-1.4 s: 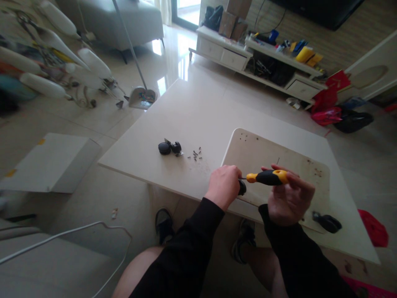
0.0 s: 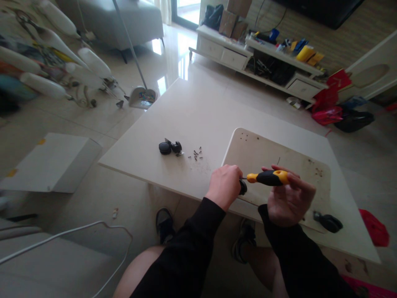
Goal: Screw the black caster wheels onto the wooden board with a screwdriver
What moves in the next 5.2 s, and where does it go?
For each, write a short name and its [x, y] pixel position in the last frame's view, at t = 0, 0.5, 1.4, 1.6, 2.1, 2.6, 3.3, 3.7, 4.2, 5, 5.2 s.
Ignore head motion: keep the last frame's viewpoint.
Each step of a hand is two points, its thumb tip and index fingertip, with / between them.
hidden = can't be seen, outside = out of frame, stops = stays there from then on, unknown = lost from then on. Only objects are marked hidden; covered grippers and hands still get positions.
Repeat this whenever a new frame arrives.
yellow and black screwdriver: [264, 178] [265, 178] [265, 178] [264, 178] [261, 179] [262, 177] [261, 177] [261, 177] [262, 178] [283, 156] [286, 157]
left hand: [234, 178]/[240, 180] [234, 179]/[241, 180] [234, 179]/[240, 181] [234, 179]/[241, 180] [220, 171]/[228, 168] [218, 171]/[225, 169] [219, 172]/[226, 169] [219, 172]/[226, 169] [218, 172]/[225, 169] [187, 163]/[188, 158] [187, 159]/[187, 157]
right hand: [273, 186]/[288, 179] [273, 186]/[288, 180] [273, 186]/[288, 180] [272, 185]/[288, 180] [267, 185]/[286, 179] [263, 183]/[288, 178] [266, 184]/[288, 178] [266, 184]/[287, 176] [261, 184]/[287, 177] [297, 155]/[313, 158] [300, 156]/[315, 159]

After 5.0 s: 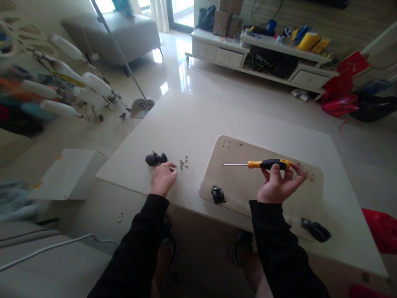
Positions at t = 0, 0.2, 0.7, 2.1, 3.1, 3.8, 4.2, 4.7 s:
yellow and black screwdriver: [261, 165] [262, 166] [271, 167] [260, 170] [258, 167] [257, 172] [244, 178] [230, 192]
small metal screw: hidden hidden hidden [215, 175] [214, 174] [219, 183] [212, 191] hidden
left hand: [173, 173]/[175, 168] [174, 169]/[176, 166] [176, 170]/[177, 172] [213, 177]/[214, 169] [213, 176]/[214, 170] [208, 193]/[215, 187] [207, 199]/[214, 198] [198, 190]/[205, 189]
right hand: [272, 165]/[290, 167] [274, 165]/[291, 167] [283, 168]/[303, 169] [279, 166]/[288, 164] [275, 165]/[285, 162] [269, 169]/[288, 160] [248, 180]/[269, 166] [228, 196]/[242, 183]

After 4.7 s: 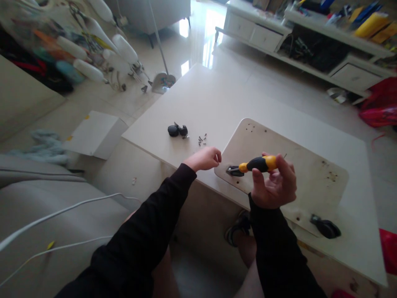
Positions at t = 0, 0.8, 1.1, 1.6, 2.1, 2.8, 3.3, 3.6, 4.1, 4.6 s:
yellow and black screwdriver: [254, 166] [244, 166] [241, 166] [241, 168] [239, 168] [237, 169] stops
left hand: [213, 165]/[221, 166] [216, 162]/[223, 161] [217, 161]/[223, 161] [217, 160]/[224, 160] stops
right hand: [251, 170]/[271, 158] [242, 169]/[262, 158] [240, 169]/[256, 158] [234, 170]/[257, 161] [231, 170]/[253, 163] [244, 174]/[249, 163] [243, 174]/[249, 165] [244, 177]/[248, 168] [247, 174]/[247, 164] [246, 174]/[246, 165]

